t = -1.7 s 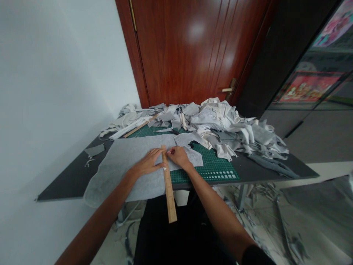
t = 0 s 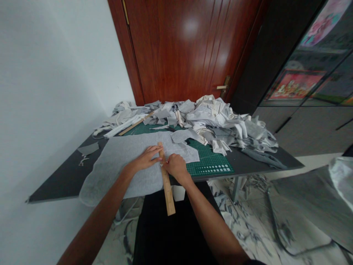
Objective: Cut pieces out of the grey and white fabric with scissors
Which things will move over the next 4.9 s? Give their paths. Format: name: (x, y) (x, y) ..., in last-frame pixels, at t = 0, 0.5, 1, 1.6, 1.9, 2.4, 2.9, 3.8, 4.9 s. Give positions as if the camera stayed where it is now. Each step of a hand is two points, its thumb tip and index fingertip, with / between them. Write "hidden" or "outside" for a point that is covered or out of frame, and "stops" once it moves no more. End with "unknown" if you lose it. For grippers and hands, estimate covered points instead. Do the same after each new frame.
wooden ruler: (166, 178) (167, 178) (166, 179) (166, 178) (166, 179) (166, 177) (146, 181) (137, 179) (138, 176)
black scissors: hidden hidden hidden hidden hidden hidden (190, 142) (182, 138) (182, 209)
left hand: (162, 159)/(165, 149) (161, 158)/(165, 149) (161, 158)/(163, 148) (161, 157)/(165, 150) (161, 158)/(164, 149) (161, 158)/(166, 153) (155, 156)/(158, 153) (150, 153)/(155, 151) (163, 167)/(159, 169)
right hand: (165, 163)/(169, 162) (169, 159)/(169, 160) (165, 149)/(166, 149) (167, 161)/(168, 160) (165, 151)/(166, 152) (176, 165)/(175, 165) (196, 143)/(193, 142) (182, 141)/(184, 138) (193, 217)/(183, 231)

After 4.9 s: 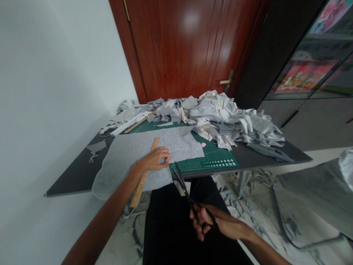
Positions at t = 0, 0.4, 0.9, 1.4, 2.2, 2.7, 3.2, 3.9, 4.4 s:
black scissors: (190, 200) (185, 189) (181, 180) (182, 181) (189, 180) (189, 182) (188, 181) (185, 169) (183, 166)
large light grey fabric sheet: (139, 156) (139, 156) (138, 156) (139, 158) (146, 160) stops
left hand: (169, 162)/(165, 164) (170, 159)/(166, 163) (169, 164)/(170, 162) (170, 163)/(172, 166) (178, 166)/(181, 168) stops
right hand: (201, 207)/(191, 220) (190, 189)/(184, 207) (182, 180)/(179, 196) (183, 179)/(180, 195) (188, 182)/(189, 196) (186, 186)/(192, 199) (184, 188)/(190, 199) (186, 166)/(187, 182) (181, 164)/(184, 178)

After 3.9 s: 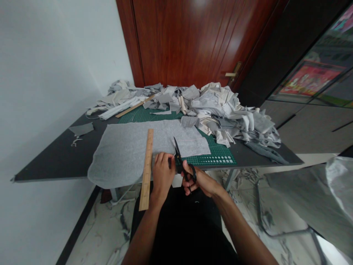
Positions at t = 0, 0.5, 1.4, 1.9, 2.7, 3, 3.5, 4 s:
black scissors: (181, 163) (180, 160) (193, 166) (227, 166) (207, 153) (203, 153) stops
large light grey fabric sheet: (138, 150) (137, 150) (132, 148) (116, 147) (112, 149) stops
left hand: (172, 158)/(174, 160) (172, 159)/(174, 161) (164, 158)/(164, 160) (155, 160)/(156, 154) (181, 166)/(184, 164) stops
right hand: (183, 160)/(182, 177) (178, 157)/(179, 172) (205, 162)/(194, 184) (237, 179)/(237, 182) (216, 160)/(218, 159) (213, 161)/(216, 158) (211, 159)/(217, 155) (209, 158)/(215, 154)

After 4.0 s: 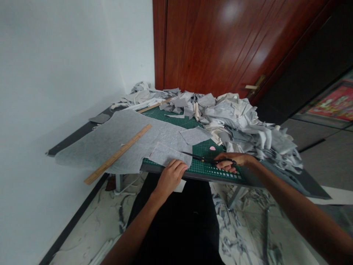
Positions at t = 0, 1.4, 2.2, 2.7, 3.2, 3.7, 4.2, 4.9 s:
black scissors: (208, 160) (207, 160) (198, 156) (198, 156) (198, 156) (191, 153) (188, 152) (185, 150)
right hand: (216, 169)/(223, 166) (217, 165)/(221, 168) (205, 158)/(208, 165) (203, 163)/(207, 164) (203, 159)/(207, 164) (194, 155)/(199, 161) (190, 158)/(198, 161) (187, 156)/(195, 159)

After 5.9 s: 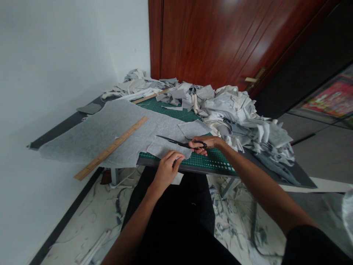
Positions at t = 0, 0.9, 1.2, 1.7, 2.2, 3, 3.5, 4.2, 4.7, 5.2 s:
black scissors: (184, 144) (180, 143) (179, 142) (188, 147) (224, 151) (187, 175) (181, 171) (176, 158) (176, 156) (177, 155)
large light grey fabric sheet: (120, 134) (120, 133) (121, 132) (121, 133) (126, 139) (136, 140) (133, 136) stops
left hand: (183, 157)/(185, 160) (183, 157)/(184, 160) (183, 159)/(185, 159) (156, 155)/(157, 156) (184, 149)/(187, 153) (162, 149)/(163, 142) (159, 144)/(159, 137) stops
right hand: (187, 148)/(194, 151) (182, 148)/(191, 147) (182, 147)/(191, 147) (192, 151)/(199, 155) (235, 156)/(219, 167) (188, 178)/(187, 192) (174, 176)/(185, 190) (172, 155)/(177, 173) (170, 152)/(176, 168) (171, 152)/(176, 167)

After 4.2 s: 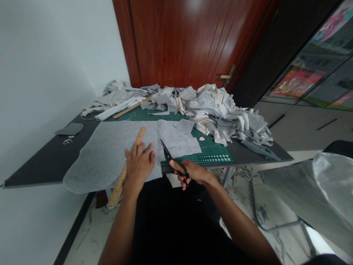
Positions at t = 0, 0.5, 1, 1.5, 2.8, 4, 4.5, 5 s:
black scissors: (173, 162) (172, 159) (173, 158) (184, 164) (198, 132) (198, 132) (191, 134) (191, 135)
left hand: (153, 152)/(151, 145) (153, 152)/(151, 144) (153, 152)/(150, 144) (152, 151)/(150, 144) (167, 138)/(166, 138) (177, 129)/(173, 129) (177, 128)/(175, 127) (178, 129)/(174, 132)
right hand: (169, 160)/(176, 175) (166, 157)/(174, 171) (167, 157)/(174, 171) (184, 168)/(190, 184) (200, 142)/(203, 139) (197, 141)/(202, 139) (194, 145)/(199, 140) (193, 146)/(198, 141)

